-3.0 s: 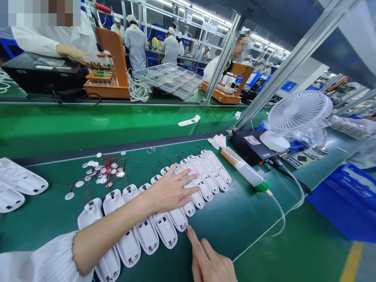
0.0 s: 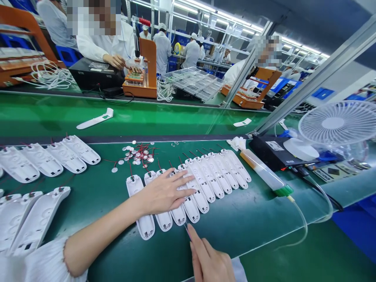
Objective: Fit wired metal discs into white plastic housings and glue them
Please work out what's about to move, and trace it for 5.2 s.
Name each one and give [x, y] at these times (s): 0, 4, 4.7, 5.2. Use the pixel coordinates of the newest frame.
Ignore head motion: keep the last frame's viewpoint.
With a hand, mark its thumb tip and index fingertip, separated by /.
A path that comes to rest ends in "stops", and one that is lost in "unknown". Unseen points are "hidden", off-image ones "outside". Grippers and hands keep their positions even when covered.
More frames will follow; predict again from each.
pink-handled tweezers: [189, 234] [209, 232] [284, 153] [290, 161]
left hand: [184, 198]/[195, 192] [181, 195]/[188, 187] [180, 194]/[190, 185] [191, 199]/[193, 188]
right hand: [194, 246]/[188, 226] [224, 223]/[215, 210] [276, 150]/[279, 150] [219, 149]/[221, 150]

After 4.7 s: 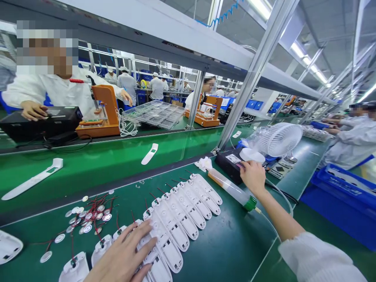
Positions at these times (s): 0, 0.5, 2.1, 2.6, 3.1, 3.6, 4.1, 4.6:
pink-handled tweezers: [242, 165] [249, 172] [249, 172] [249, 172] hidden hidden hidden hidden
glue syringe with green cap: [231, 189] [231, 189] [231, 189] [231, 188] [238, 170] [243, 168] [240, 168] [266, 173]
left hand: [146, 259]/[157, 240] [158, 263]/[161, 243] [198, 222]/[204, 213] [238, 190]/[242, 187] [244, 176]/[244, 162] [197, 160]/[196, 161] [205, 164]/[206, 164] [202, 160]/[203, 163]
right hand: [234, 166]/[236, 165] [187, 178]/[190, 178] unknown

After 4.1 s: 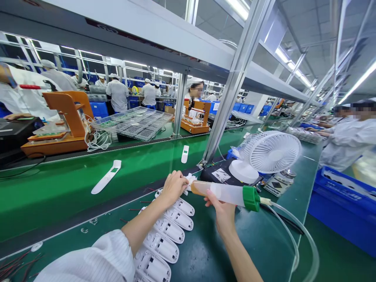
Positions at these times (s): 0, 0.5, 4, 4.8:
glue syringe with green cap: [225, 193] [258, 203] hidden hidden
right hand: [207, 188]/[210, 188] [232, 190]/[232, 197] unknown

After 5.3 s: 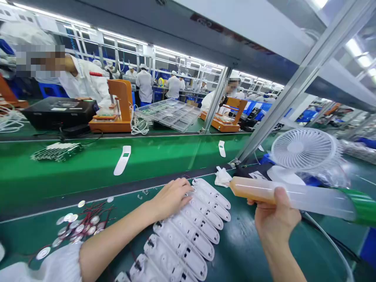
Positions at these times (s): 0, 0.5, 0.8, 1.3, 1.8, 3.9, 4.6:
glue syringe with green cap: [300, 198] [263, 186] [257, 186] [254, 185] [252, 184] [273, 194] [254, 192]
left hand: [190, 196]/[195, 193] [201, 185]/[204, 179] [201, 185]/[205, 180] [201, 186]/[205, 180] [201, 186]/[205, 180] [199, 191]/[203, 183] [198, 194]/[202, 188]
right hand: [276, 187]/[275, 187] [241, 180]/[242, 187] [235, 180]/[236, 186] [232, 181]/[234, 189] [231, 180]/[233, 189] [249, 189]/[246, 196] [229, 188]/[232, 195]

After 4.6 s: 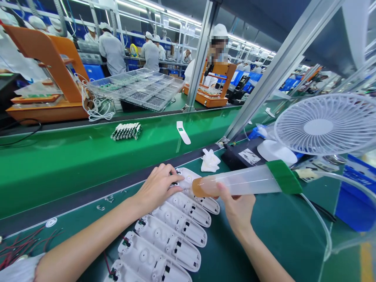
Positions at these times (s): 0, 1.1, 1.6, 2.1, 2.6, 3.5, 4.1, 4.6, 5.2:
glue syringe with green cap: [246, 182] [248, 181] [248, 181] [252, 192] [239, 191] [240, 192] [243, 192] [265, 205] [240, 212]
left hand: [180, 189]/[184, 180] [179, 188]/[184, 179] [180, 188]/[185, 179] [170, 201]/[177, 189] [170, 201]/[177, 188] [172, 200]/[177, 189] [170, 201]/[177, 189] [162, 209]/[171, 194] [160, 216]/[167, 201]
right hand: [216, 181]/[219, 187] [218, 181]/[223, 184] [218, 183]/[224, 188] [219, 191]/[220, 188] [208, 192]/[213, 188] [208, 190]/[213, 186] [210, 192]/[215, 190] [224, 202]/[224, 193] [201, 210]/[207, 200]

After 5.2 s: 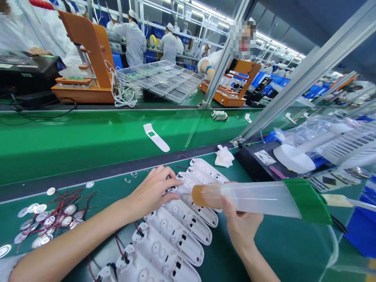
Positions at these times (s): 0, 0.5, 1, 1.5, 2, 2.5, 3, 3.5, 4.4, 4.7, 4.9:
glue syringe with green cap: [258, 198] [260, 198] [261, 198] [263, 199] [273, 201] [267, 222] [254, 219] [262, 220] [264, 221] [277, 227] [281, 245]
left hand: [177, 196]/[185, 184] [178, 195]/[184, 185] [178, 195]/[184, 185] [177, 195]/[184, 185] [177, 195]/[184, 184] [167, 207]/[176, 197] [167, 208]/[176, 196] [167, 208]/[175, 196] [167, 209]/[176, 196] [166, 209]/[175, 193] [159, 218]/[169, 200]
right hand: [221, 193]/[225, 187] [221, 193]/[226, 187] [221, 192]/[226, 187] [223, 193]/[228, 190] [238, 193]/[239, 189] [221, 212]/[226, 199] [211, 209]/[217, 198] [214, 208]/[221, 198] [215, 211]/[221, 200] [241, 214]/[242, 204] [235, 229]/[238, 210]

